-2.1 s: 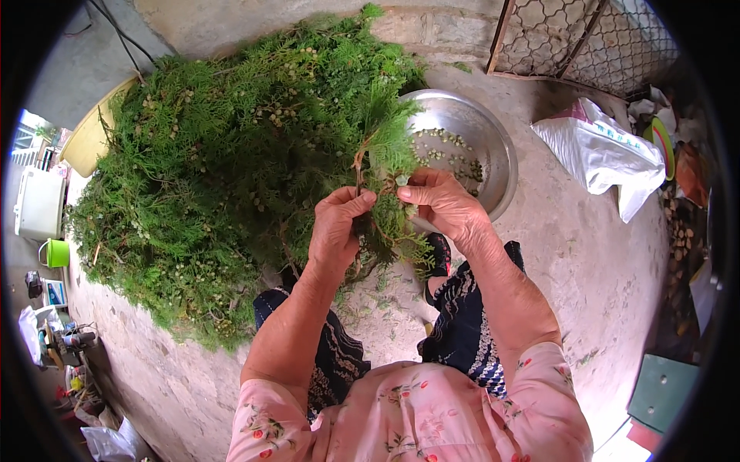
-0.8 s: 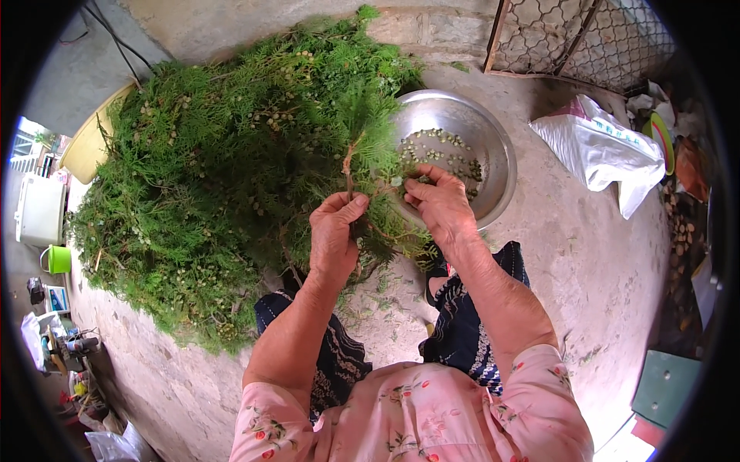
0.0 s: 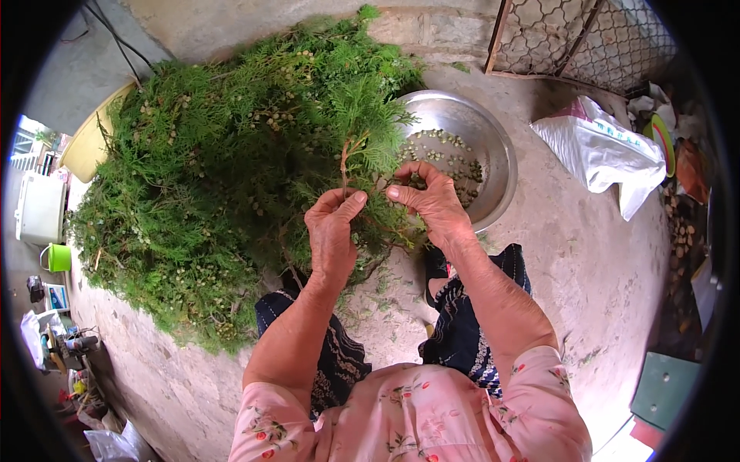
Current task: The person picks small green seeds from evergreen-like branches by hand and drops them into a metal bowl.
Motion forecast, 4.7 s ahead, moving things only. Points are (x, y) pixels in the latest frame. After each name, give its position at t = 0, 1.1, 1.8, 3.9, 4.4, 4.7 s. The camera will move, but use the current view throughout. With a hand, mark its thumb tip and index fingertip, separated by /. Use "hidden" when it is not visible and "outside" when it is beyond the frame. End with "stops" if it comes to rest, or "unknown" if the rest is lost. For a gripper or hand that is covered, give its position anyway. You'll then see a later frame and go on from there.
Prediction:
small evergreen sprig with brown stem: (363, 177) (372, 181) (366, 160) (544, 376) hidden hidden
left hand: (361, 194)/(359, 192) (358, 191)/(359, 196) (353, 191)/(357, 190) (302, 220)/(297, 197) (227, 220)/(228, 209) (184, 243)/(187, 235)
right hand: (389, 189)/(396, 175) (418, 168)/(416, 163) (504, 156)/(502, 148) (561, 373)/(570, 366) (399, 234)/(397, 191) (256, 281)/(250, 277)

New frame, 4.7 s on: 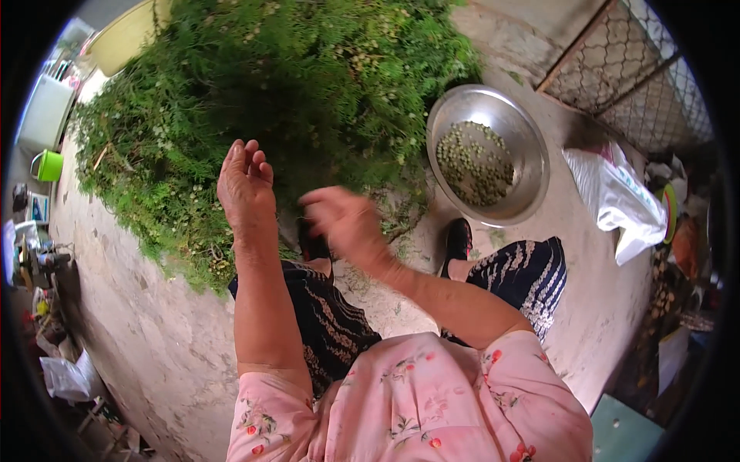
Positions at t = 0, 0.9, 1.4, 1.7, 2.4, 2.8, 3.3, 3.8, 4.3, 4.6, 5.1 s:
large evergreen branch with long stem: hidden (362, 134) (376, 141) (383, 131) (354, 142) (399, 106) (371, 142) (410, 138) (419, 115) (431, 115) (424, 119)
left hand: (235, 146)/(238, 140) (236, 146)/(243, 140) (301, 139)/(306, 134) (291, 133)/(297, 126) (416, 113)/(408, 100) (415, 82)/(414, 95) (421, 102)/(415, 91) (433, 103)/(427, 104) (411, 90)/(410, 93) (439, 108)/(425, 100) (431, 110)/(423, 112)
right hand: (318, 209)/(309, 203) (385, 132)/(390, 128) (403, 171)/(405, 165) (436, 177)/(437, 172) (423, 144)/(407, 126) (411, 133)/(396, 121) (433, 101)/(438, 85) (462, 84)/(456, 94) (440, 87)/(436, 90) (445, 83)/(445, 86) (439, 84)/(438, 100)

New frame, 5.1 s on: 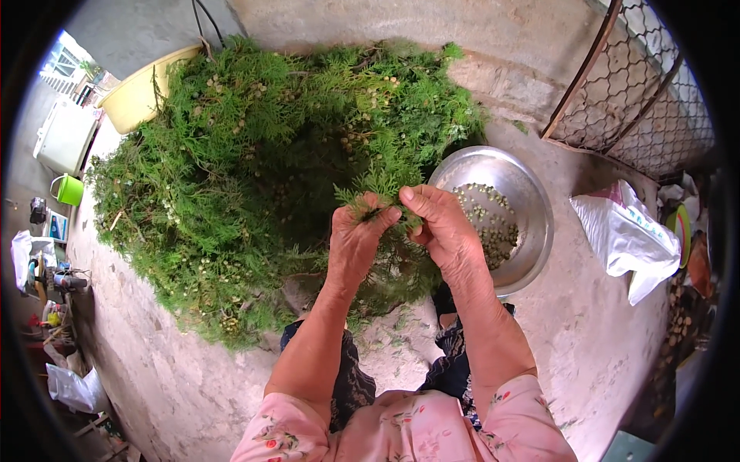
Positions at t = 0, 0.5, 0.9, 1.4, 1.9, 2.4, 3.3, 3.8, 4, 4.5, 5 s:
large evergreen branch with long stem: (391, 225) (379, 222) (382, 222) (384, 216) (379, 223) (373, 229) (373, 232) (381, 231) (387, 233) stops
left hand: (398, 214)/(390, 216) (367, 189)/(370, 191) (378, 196)/(373, 187) (350, 193)/(355, 189) (352, 199)/(359, 176) (355, 201)/(355, 178) (344, 203)/(356, 191) (361, 208)/(365, 201) (371, 207)/(369, 203) (371, 206)/(370, 206) (384, 209)/(381, 205)
right hand: (403, 188)/(406, 201) (416, 185)/(420, 187) (390, 209)/(392, 195) (433, 176)/(428, 169) (383, 210)/(379, 191) (385, 206)/(380, 196) (386, 196)/(380, 187) (396, 185)/(392, 172) (389, 191)/(384, 180) (387, 196)/(382, 193) (398, 190)/(392, 201)

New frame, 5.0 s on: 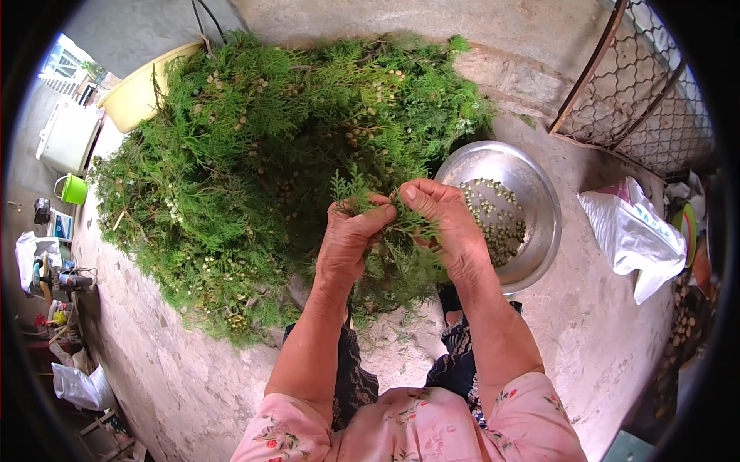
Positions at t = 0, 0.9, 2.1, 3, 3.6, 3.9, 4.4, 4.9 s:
large evergreen branch with long stem: (395, 234) (401, 229) (386, 224) (377, 216) (395, 225) (396, 228) (392, 228) (395, 234)
left hand: (391, 208)/(388, 204) (388, 197)/(386, 198) (384, 189)/(377, 201) (362, 185)/(361, 190) (402, 211)/(395, 202) stops
right hand: (406, 189)/(400, 199) (416, 186)/(410, 181) (395, 207)/(396, 208) (429, 222)/(425, 206) (416, 203)/(411, 194) (424, 207)/(415, 202) (416, 206)/(407, 201) (419, 211)/(413, 202)

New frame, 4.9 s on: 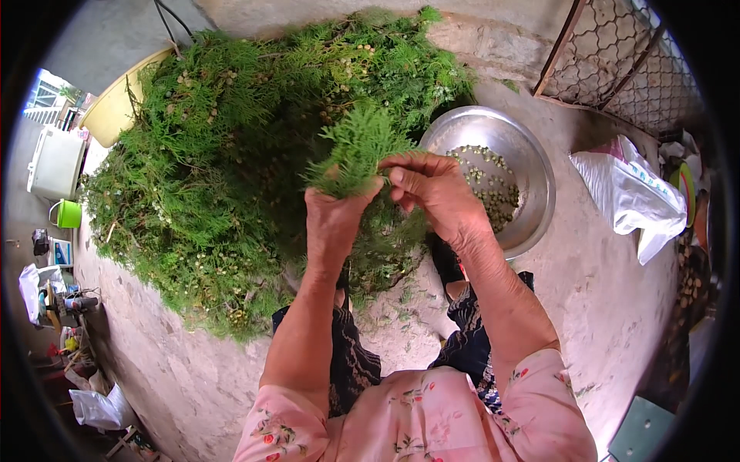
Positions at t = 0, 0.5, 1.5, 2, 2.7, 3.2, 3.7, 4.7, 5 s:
large evergreen branch with long stem: (372, 202) (332, 218) (339, 290) (320, 316) (352, 333) (353, 334) (359, 338) (382, 343) (358, 315)
left hand: (375, 180)/(370, 172) (247, 166)/(263, 186) (220, 276)/(232, 277) (384, 350)/(374, 332) (374, 330)/(379, 330) (380, 330)/(378, 343) (382, 331)/(383, 341) (356, 307)/(364, 309) (412, 302)/(414, 295)
right hand: (395, 175)/(388, 167) (505, 162)/(504, 146) (362, 284)/(362, 286) (371, 311)/(369, 310) (422, 312)/(422, 305) (402, 323)/(405, 316) (389, 329)/(387, 318) (442, 304)/(429, 292) (413, 316)/(401, 302)

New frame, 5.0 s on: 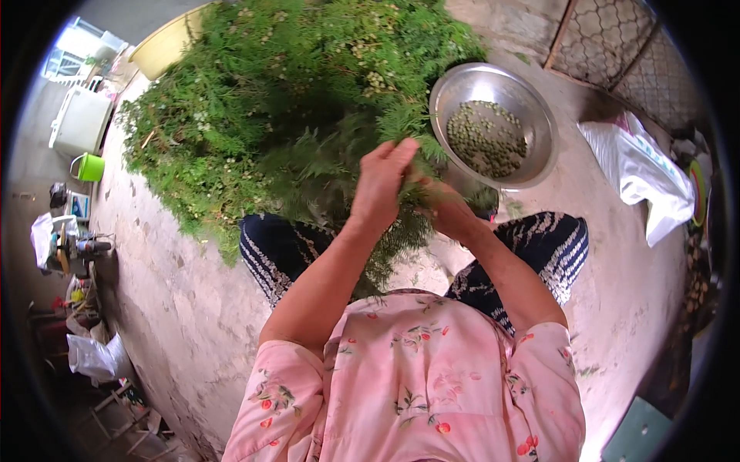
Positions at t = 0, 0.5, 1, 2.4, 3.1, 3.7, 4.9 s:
large evergreen branch with long stem: (370, 185) (386, 136) (379, 153) (375, 186) (376, 182) (376, 187) (379, 188)
left hand: (416, 143)/(419, 150) (431, 206)/(431, 185) (386, 209)/(386, 199) (379, 175)/(383, 175) (390, 175)/(390, 171) (384, 182)/(386, 177) (389, 186)/(392, 182)
right hand: (421, 212)/(410, 191) (431, 165)/(424, 163) (411, 179)/(413, 174) (401, 164)/(396, 164) (398, 170)/(400, 156) (394, 176)/(391, 173) (401, 177)/(404, 180)

